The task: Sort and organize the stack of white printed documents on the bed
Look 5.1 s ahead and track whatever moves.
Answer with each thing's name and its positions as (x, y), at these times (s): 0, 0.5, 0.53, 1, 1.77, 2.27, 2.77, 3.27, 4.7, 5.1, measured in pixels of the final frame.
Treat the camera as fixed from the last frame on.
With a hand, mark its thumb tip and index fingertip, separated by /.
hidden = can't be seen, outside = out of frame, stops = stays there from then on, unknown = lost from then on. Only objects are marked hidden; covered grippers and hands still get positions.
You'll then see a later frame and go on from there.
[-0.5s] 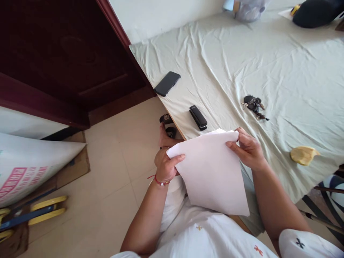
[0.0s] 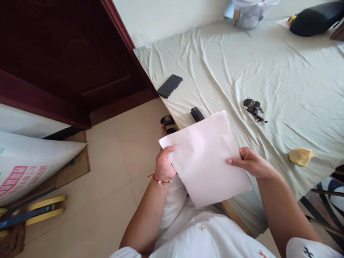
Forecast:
stack of white printed documents: (207, 159) (240, 142) (241, 141) (231, 168) (237, 172) (241, 164) (243, 160) (243, 157) (219, 160) (224, 154)
right hand: (228, 160)/(223, 158) (248, 140)/(246, 137) (247, 141)/(245, 136) (247, 160)/(245, 166) (247, 158)/(250, 164) (248, 148)/(248, 150) (248, 145)/(247, 146) (248, 142)/(248, 145) unknown

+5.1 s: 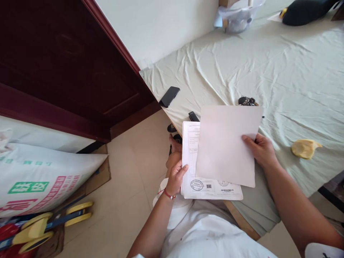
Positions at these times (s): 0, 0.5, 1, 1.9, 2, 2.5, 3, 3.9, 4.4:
stack of white printed documents: (220, 152) (219, 155) (217, 151) (225, 160) (225, 161) (220, 159) (218, 166) (226, 156) (225, 155)
left hand: (190, 165)/(192, 160) (187, 163)/(188, 154) (188, 161)/(185, 152) (190, 159)/(191, 156) (190, 159)/(190, 156) (184, 160)/(182, 157) (183, 159)/(182, 159) (196, 160)/(196, 162) (195, 161)/(193, 164)
right hand: (242, 137)/(243, 139) (255, 133)/(255, 130) (237, 138)/(238, 136) (262, 133)/(264, 133) (262, 133)/(265, 133) (259, 136)/(263, 135) unknown

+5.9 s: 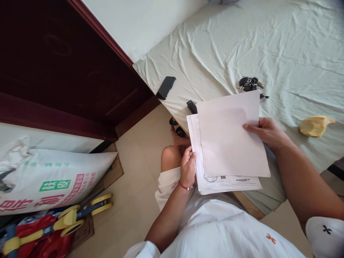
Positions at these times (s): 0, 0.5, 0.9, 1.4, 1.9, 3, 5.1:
stack of white printed documents: (227, 142) (224, 146) (232, 141) (225, 144) (224, 150) (221, 154) (221, 166)
left hand: (196, 151)/(195, 145) (195, 151)/(198, 154) (195, 151)/(197, 155) (196, 151)/(197, 155) (194, 151)/(197, 153) (197, 151)/(196, 154) (185, 125)/(190, 117)

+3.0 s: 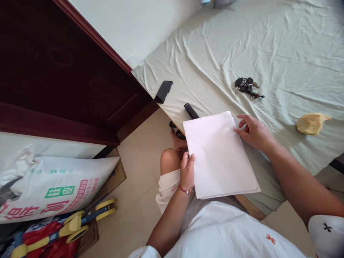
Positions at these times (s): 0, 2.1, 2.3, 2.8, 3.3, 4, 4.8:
stack of white printed documents: (219, 156) (218, 168) (226, 173) (229, 166) (232, 170) (229, 172) (226, 159)
left hand: (195, 153)/(195, 156) (181, 129)/(186, 120) (187, 131)/(192, 131) (204, 134)/(202, 131) (201, 133)/(203, 130) (204, 136)/(203, 129) (193, 135)/(192, 131)
right hand: (235, 130)/(235, 119) (230, 154)/(227, 155) (235, 150)/(235, 156) (243, 131)/(243, 122) (223, 125)/(221, 126) (222, 124)/(223, 130) (232, 135)/(232, 138)

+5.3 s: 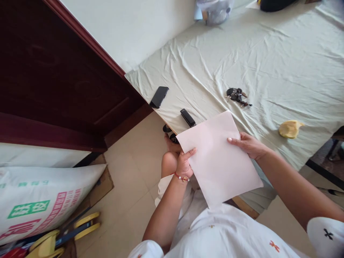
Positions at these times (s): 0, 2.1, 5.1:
stack of white printed documents: (219, 158) (230, 142) (222, 131)
left hand: (197, 149)/(194, 143) (183, 129)/(195, 122) (198, 147)/(195, 144)
right hand: (226, 140)/(225, 144) (229, 124)/(234, 123) (233, 120)/(232, 119)

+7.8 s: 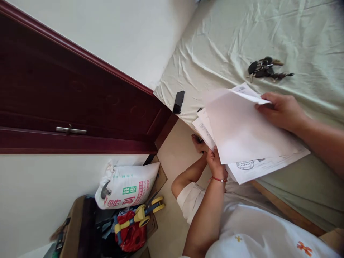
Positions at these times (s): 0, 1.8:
stack of white printed documents: (248, 133) (250, 123)

